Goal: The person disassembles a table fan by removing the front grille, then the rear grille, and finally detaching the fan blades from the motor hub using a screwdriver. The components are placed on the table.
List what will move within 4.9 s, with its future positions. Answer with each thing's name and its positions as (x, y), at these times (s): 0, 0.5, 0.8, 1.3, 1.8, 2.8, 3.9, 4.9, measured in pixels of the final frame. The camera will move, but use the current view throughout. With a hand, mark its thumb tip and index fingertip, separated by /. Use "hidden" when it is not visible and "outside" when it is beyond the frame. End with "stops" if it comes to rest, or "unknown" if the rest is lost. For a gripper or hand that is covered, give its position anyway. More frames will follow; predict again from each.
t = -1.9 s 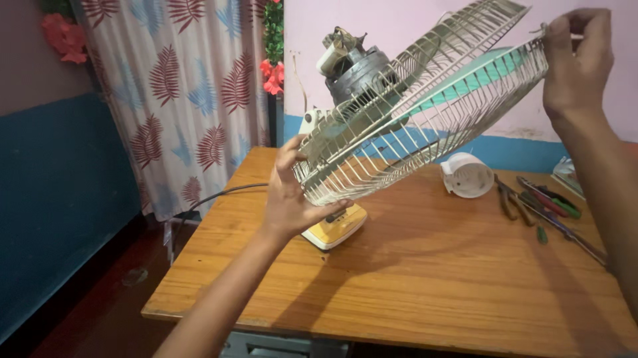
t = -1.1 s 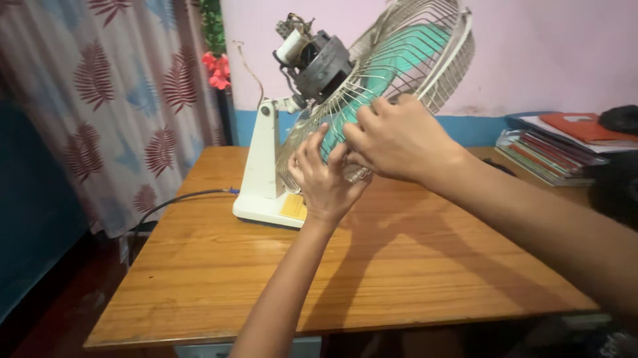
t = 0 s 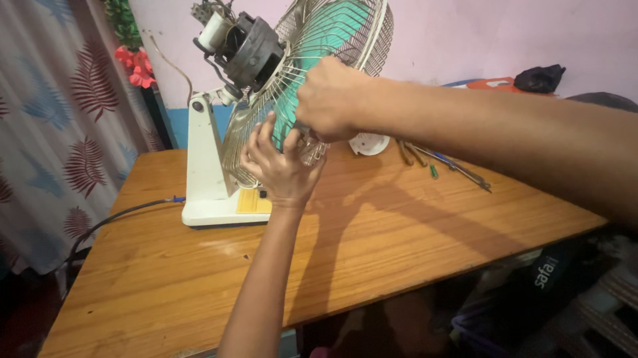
white table fan with yellow base: (249, 111) (253, 115) (248, 111) (252, 109) (253, 113) (250, 106) (245, 108) (246, 142)
round white wire front grille: (349, 89) (349, 94) (343, 102) (344, 114) (344, 133) (341, 136) (334, 186) (369, 195)
teal three-blade fan propeller: (309, 60) (310, 64) (308, 62) (312, 60) (316, 68) (313, 64) (309, 67) (292, 98)
left hand: (324, 151)/(297, 130) (324, 149)/(296, 128) (320, 152)/(294, 131) (314, 165)/(291, 136) (251, 191)/(240, 179) (263, 196)/(235, 175) (246, 223)/(231, 190) (294, 217)/(276, 202)
right hand: (317, 139)/(334, 118) (309, 149)/(316, 130) (340, 139)/(335, 100) (378, 116)/(368, 101) (381, 127)/(370, 114) (374, 145)/(367, 139) (380, 220)/(385, 211) (413, 250)/(420, 245)

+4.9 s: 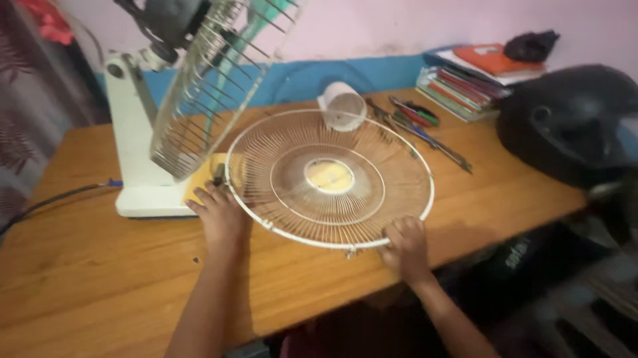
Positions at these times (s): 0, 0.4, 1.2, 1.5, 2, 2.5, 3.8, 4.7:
white table fan with yellow base: (174, 109) (174, 118) (134, 133) (132, 131) (130, 130) (127, 119) (116, 126) (154, 125)
round white wire front grille: (330, 179) (342, 182) (338, 178) (331, 178) (321, 171) (325, 146) (330, 126) (330, 126)
teal three-blade fan propeller: (234, 50) (221, 56) (165, 57) (162, 67) (160, 70) (162, 73) (173, 75) (174, 93)
left hand: (244, 203)/(221, 185) (243, 207)/(234, 186) (186, 243)/(184, 215) (181, 245)/(176, 219) (178, 246)/(173, 220) (175, 249)/(170, 221) (188, 246)/(151, 217) (181, 245)/(156, 218)
right hand: (379, 242)/(387, 238) (390, 240)/(393, 235) (377, 237)/(380, 228) (345, 239)/(341, 228) (297, 221)/(291, 211) (293, 187)/(286, 175) (213, 194)/(233, 203) (231, 212)/(248, 215)

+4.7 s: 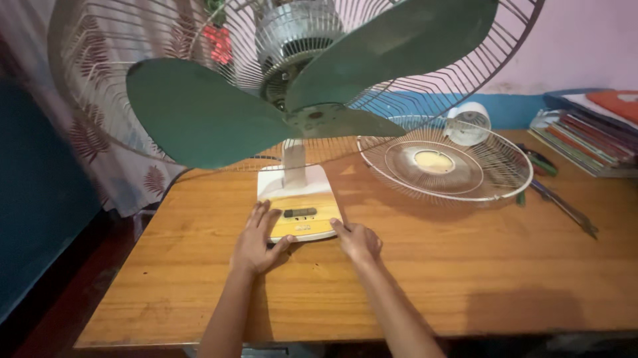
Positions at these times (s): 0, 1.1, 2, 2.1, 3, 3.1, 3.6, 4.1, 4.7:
teal three-blade fan propeller: (314, 117) (318, 128) (321, 128) (320, 127) (327, 118) stops
left hand: (292, 237)/(278, 211) (299, 160)/(289, 153) (304, 168)/(295, 157) (305, 170)/(291, 162) (324, 131)/(305, 126) (324, 133)/(312, 133) (328, 131)/(313, 132) (343, 122)/(368, 108) (334, 160)/(333, 153)

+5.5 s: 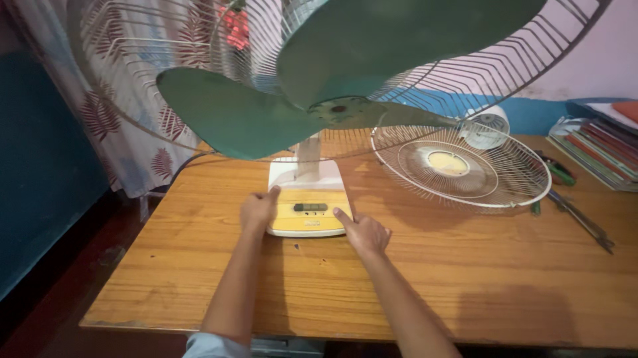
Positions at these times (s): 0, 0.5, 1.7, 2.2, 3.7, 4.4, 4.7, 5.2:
teal three-blade fan propeller: (338, 109) (325, 112) (319, 124) (311, 117) (322, 37) (328, 44) (333, 32) (323, 17)
left hand: (278, 189)/(267, 200) (316, 167)/(317, 153) (327, 169)/(309, 142) (322, 167)/(311, 148) (325, 173)/(321, 174) (324, 174)/(314, 146) (323, 165)/(302, 143) (327, 164)/(324, 162)
right hand: (334, 212)/(347, 221) (335, 210)/(349, 224) (338, 214)/(350, 230) (339, 214)/(353, 229) (314, 260)/(329, 224) (289, 251)/(315, 220) (298, 251)/(324, 216) (310, 250)/(341, 210)

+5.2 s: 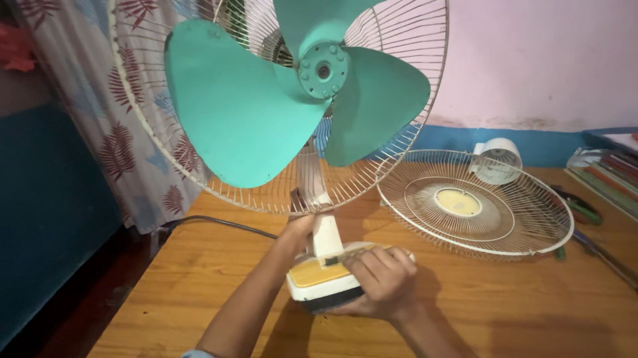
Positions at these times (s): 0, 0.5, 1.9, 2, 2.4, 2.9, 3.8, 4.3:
white table fan with yellow base: (314, 174) (320, 181) (319, 225) (319, 227) (318, 230) (325, 232) (327, 238) (343, 242)
teal three-blade fan propeller: (323, 72) (321, 72) (289, 150) (285, 151) (274, 160) (295, 153) (300, 160) (300, 175)
left hand: (332, 206)/(329, 204) (340, 209)/(340, 211) (379, 226)/(394, 226) (380, 226)/(396, 224) (382, 218)/(404, 214) (337, 247)/(338, 264) (197, 182)/(188, 155) (233, 245)/(170, 234)
right hand: (318, 306)/(349, 261) (340, 325)/(375, 263) (356, 229)/(373, 213) (355, 231)/(371, 212) (360, 228)/(371, 212) (399, 199)/(404, 196) (431, 210)/(422, 205) (465, 195)/(454, 192)

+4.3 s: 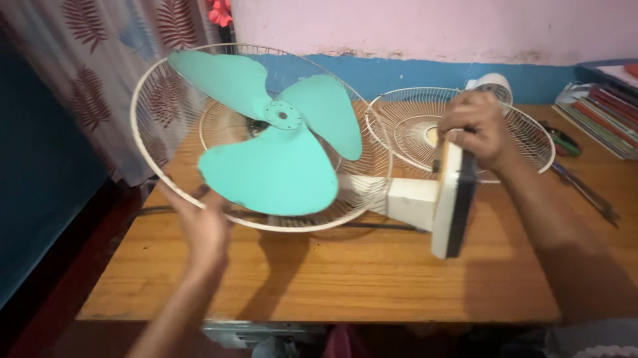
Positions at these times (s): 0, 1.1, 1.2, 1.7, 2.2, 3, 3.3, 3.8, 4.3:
white table fan with yellow base: (329, 184) (354, 194) (354, 194) (354, 194) (337, 191) (342, 189) stops
teal three-blade fan propeller: (282, 115) (296, 138) (296, 136) (291, 138) (287, 134) (298, 112) (295, 110) (301, 113) (296, 117)
left hand: (219, 188)/(155, 179) (199, 226)/(142, 218) (191, 213)/(143, 194) (210, 203)/(186, 163) (276, 251)/(271, 231) (277, 124)/(259, 122) (270, 117)/(254, 108) (238, 96)/(231, 81) (245, 111)/(238, 80)
right hand: (452, 133)/(442, 132) (332, 214)/(346, 181) (337, 207)/(346, 178) (369, 193)/(377, 169) (331, 212)/(344, 185) (329, 186)/(339, 169) (327, 181)/(337, 167) (313, 177)/(327, 161) (325, 170)/(333, 154)

